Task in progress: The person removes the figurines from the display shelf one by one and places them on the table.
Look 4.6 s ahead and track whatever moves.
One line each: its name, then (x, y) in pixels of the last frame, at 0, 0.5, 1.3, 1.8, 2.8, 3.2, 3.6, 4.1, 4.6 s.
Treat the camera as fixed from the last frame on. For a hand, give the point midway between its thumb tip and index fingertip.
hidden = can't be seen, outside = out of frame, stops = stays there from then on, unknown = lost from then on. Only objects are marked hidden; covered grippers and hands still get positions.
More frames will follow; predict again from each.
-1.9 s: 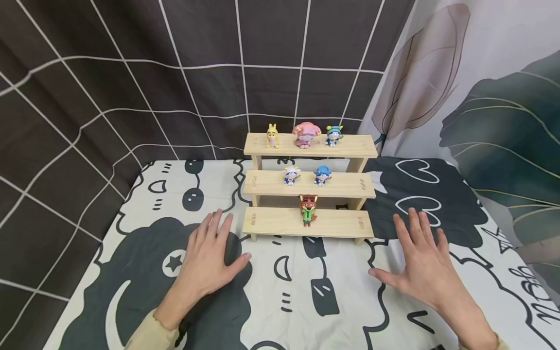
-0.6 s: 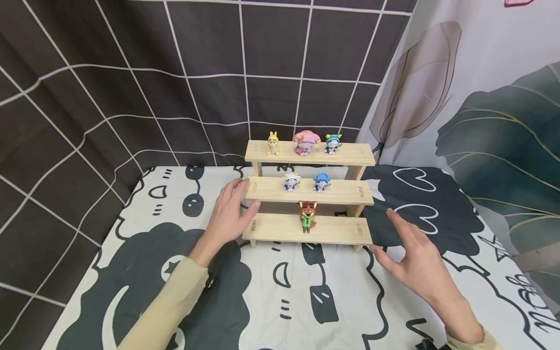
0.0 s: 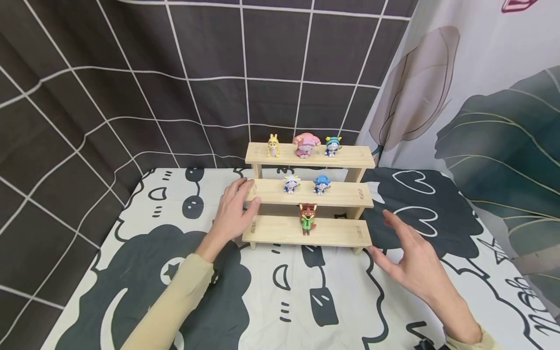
right hand: (383, 232) (383, 222) (385, 189) (378, 179) (361, 149) (355, 145) (352, 144) (347, 142) (341, 143)

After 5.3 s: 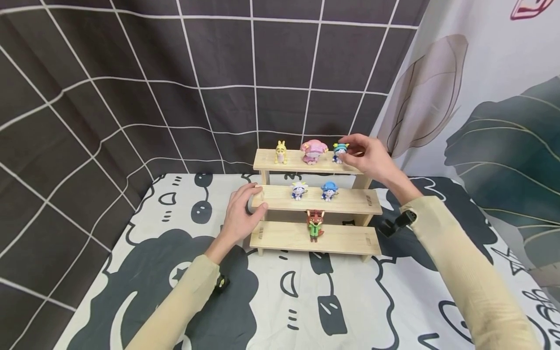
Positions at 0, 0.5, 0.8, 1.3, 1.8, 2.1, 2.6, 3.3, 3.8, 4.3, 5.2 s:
figurine with teal hat: (340, 153) (341, 152) (343, 154) (349, 163) (349, 179) (345, 190) (334, 210) (318, 230) (306, 243) (294, 257) (274, 277)
right hand: (345, 150) (345, 151) (347, 152) (353, 161) (353, 179) (348, 190) (337, 209) (322, 229) (309, 244) (295, 259) (275, 279)

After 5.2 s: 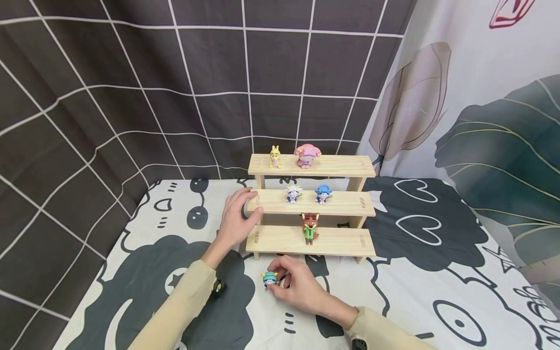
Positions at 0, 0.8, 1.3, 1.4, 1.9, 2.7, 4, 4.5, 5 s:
right hand: (271, 282) (266, 282) (264, 283) (264, 283) (264, 284) (263, 283) (295, 258) (316, 219) (326, 186)

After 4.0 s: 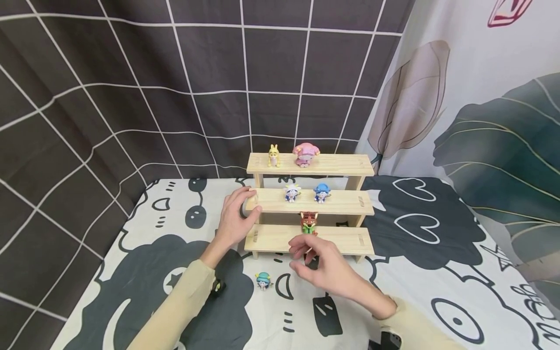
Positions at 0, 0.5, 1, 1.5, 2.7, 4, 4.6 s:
right hand: (294, 258) (315, 218) (325, 185) (327, 160) (320, 151) (309, 152) (308, 152)

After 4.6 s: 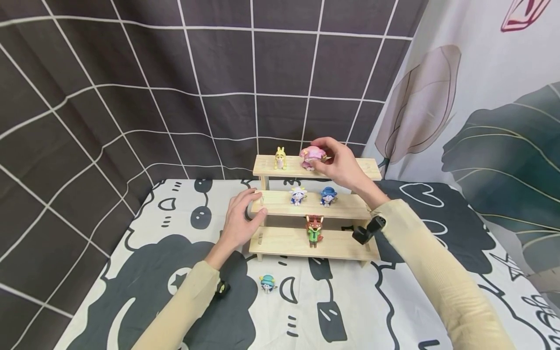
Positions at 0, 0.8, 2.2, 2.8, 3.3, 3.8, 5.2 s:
pink figurine: (312, 157) (314, 159) (313, 182) (311, 198) (310, 213) (309, 223) (308, 243)
right hand: (315, 155) (318, 156) (316, 182) (314, 198) (313, 213) (313, 224) (311, 245)

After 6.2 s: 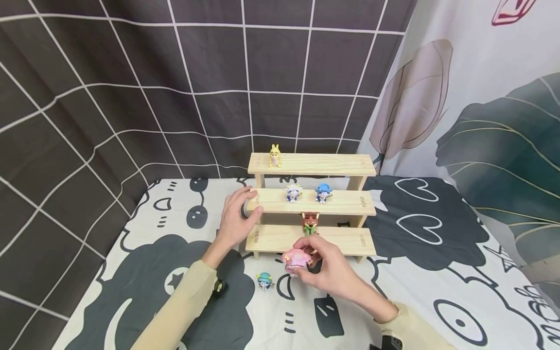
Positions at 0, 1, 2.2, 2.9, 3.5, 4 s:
pink figurine: (297, 261) (294, 274) (291, 277) stops
right hand: (299, 263) (295, 276) (292, 280) (289, 284) stops

